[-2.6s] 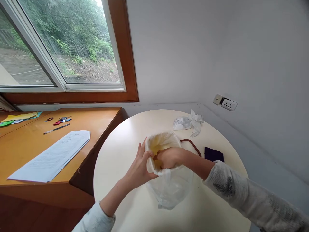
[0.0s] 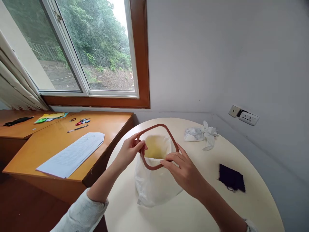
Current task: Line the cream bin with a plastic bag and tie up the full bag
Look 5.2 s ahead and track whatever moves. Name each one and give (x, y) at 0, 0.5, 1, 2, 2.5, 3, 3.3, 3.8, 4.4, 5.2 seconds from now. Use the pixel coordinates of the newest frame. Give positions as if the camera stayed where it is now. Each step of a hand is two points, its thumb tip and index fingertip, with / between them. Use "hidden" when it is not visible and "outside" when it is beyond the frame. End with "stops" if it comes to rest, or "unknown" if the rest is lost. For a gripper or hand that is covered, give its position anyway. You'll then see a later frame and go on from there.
cream plastic bin: (157, 159) (157, 159) (157, 159) (157, 159) (157, 159) (157, 159) (157, 159) (157, 159) (157, 159) (154, 172)
white plastic liner bag: (157, 177) (157, 177) (157, 177) (157, 177) (157, 177) (157, 177) (157, 177) (157, 177) (157, 177) (158, 191)
brown square bin rim: (158, 146) (156, 146) (155, 136) (155, 143) (156, 146) (156, 147) (157, 147) (157, 148) (157, 149) (154, 161)
left hand: (147, 140)/(148, 135) (145, 139)/(147, 133) (143, 137)/(143, 131) (146, 153)/(145, 142) (145, 158)/(146, 156) (145, 159)/(146, 158) (146, 160)/(146, 159) (147, 162)/(147, 159) (147, 163)/(148, 159) (148, 182)/(138, 166)
right hand: (171, 164)/(161, 163) (171, 163)/(165, 159) (179, 153)/(182, 139) (162, 130)/(160, 134) (161, 134)/(160, 137) (161, 134)/(160, 138) (162, 134)/(160, 137) (163, 135)/(161, 141) (163, 138)/(161, 141) (173, 177)/(167, 172)

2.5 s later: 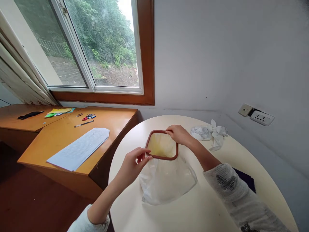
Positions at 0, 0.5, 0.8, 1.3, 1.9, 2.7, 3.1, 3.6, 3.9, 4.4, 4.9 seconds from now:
cream plastic bin: (162, 155) (162, 155) (162, 155) (162, 155) (162, 155) (160, 171) (188, 160) (218, 150) (220, 150) stops
white plastic liner bag: (165, 174) (165, 174) (165, 174) (165, 174) (165, 174) (164, 192) (184, 172) (210, 155) (211, 155) (215, 156) (215, 156)
brown square bin rim: (162, 144) (162, 145) (163, 145) (163, 147) (163, 147) (160, 160) (189, 149) (222, 139) (224, 138) stops
left hand: (151, 156)/(151, 154) (151, 158)/(152, 156) (151, 159)/(152, 157) (153, 160)/(152, 158) (153, 161)/(153, 157) (153, 180)/(143, 164) (164, 166)/(161, 152) (161, 171)/(161, 174) (159, 169)/(158, 173) (161, 190)/(165, 170) (161, 190)/(165, 172)
right hand: (167, 131)/(166, 135) (167, 132)/(166, 135) (168, 132)/(166, 135) (168, 133)/(167, 139) (169, 136)/(166, 138) (181, 178)/(174, 172) (191, 166)/(188, 165) (220, 148)/(217, 147) (224, 148)/(221, 143) (183, 194)/(179, 173) unknown

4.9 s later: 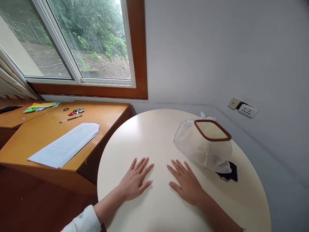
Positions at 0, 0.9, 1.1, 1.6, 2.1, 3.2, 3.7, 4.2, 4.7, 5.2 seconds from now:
cream plastic bin: (210, 142) (210, 142) (210, 142) (210, 142) (207, 140) (174, 148) (163, 144) (163, 142) (159, 142) (157, 142)
white plastic liner bag: (203, 148) (203, 148) (203, 148) (203, 148) (196, 146) (167, 158) (161, 154) (161, 152) (163, 151) (162, 149)
brown square bin rim: (212, 130) (212, 130) (212, 130) (212, 130) (212, 130) (175, 139) (163, 135) (166, 133) (182, 126) (194, 148)
left hand: (150, 182)/(154, 165) (150, 178)/(155, 163) (150, 177)/(155, 163) (150, 177)/(154, 164) (148, 176)/(152, 165) unknown

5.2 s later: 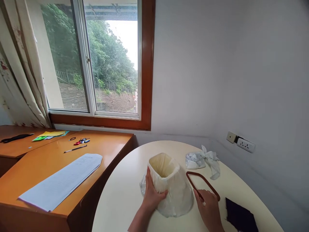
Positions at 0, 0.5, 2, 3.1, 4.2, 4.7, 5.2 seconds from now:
cream plastic bin: (163, 178) hidden (172, 180) (172, 184) stops
white plastic liner bag: (168, 188) hidden (172, 191) (171, 191) (176, 162) (176, 182) (176, 170)
brown square bin rim: (203, 186) (200, 188) (215, 198) (219, 202) stops
right hand: (196, 193)/(197, 199) (193, 195)/(194, 201) (202, 197)/(201, 186) (196, 193)/(192, 190) (216, 166)/(221, 152) (233, 186)/(234, 172) (239, 179)/(233, 173)

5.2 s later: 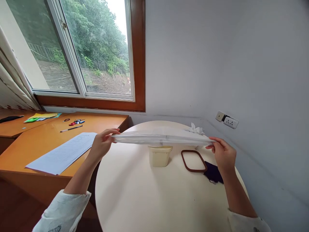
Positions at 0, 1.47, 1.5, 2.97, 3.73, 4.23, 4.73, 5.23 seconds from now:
white plastic liner bag: (162, 138) (157, 153) (157, 153) (172, 173) (169, 174) (178, 171) (160, 151) (132, 132)
left hand: (115, 138)/(118, 135) (160, 159)/(162, 149) (159, 157)/(161, 148) (144, 184)/(151, 185) (162, 181)/(171, 159) (136, 182)/(153, 170) (114, 167)/(123, 155) (122, 154)/(124, 148)
right hand: (213, 143)/(210, 139) (161, 182)/(157, 184) (162, 179)/(159, 182) unknown

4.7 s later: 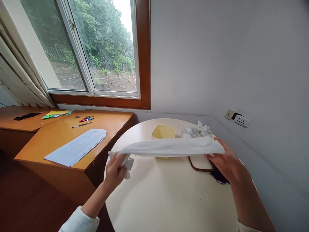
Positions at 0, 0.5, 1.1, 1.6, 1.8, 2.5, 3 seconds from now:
white plastic liner bag: (165, 148) (137, 129) (134, 144) (138, 144) stops
left hand: (120, 162)/(129, 151) (128, 150)/(129, 144) (129, 157)/(130, 158) (140, 150)/(138, 136) (151, 149)/(144, 132) (166, 154)/(155, 140) (166, 155)/(156, 142)
right hand: (224, 152)/(214, 139) (202, 165)/(193, 157) (196, 168)/(188, 161) (194, 168)/(191, 168) (193, 166)/(196, 169) (184, 169)/(191, 172) (184, 169)/(192, 172)

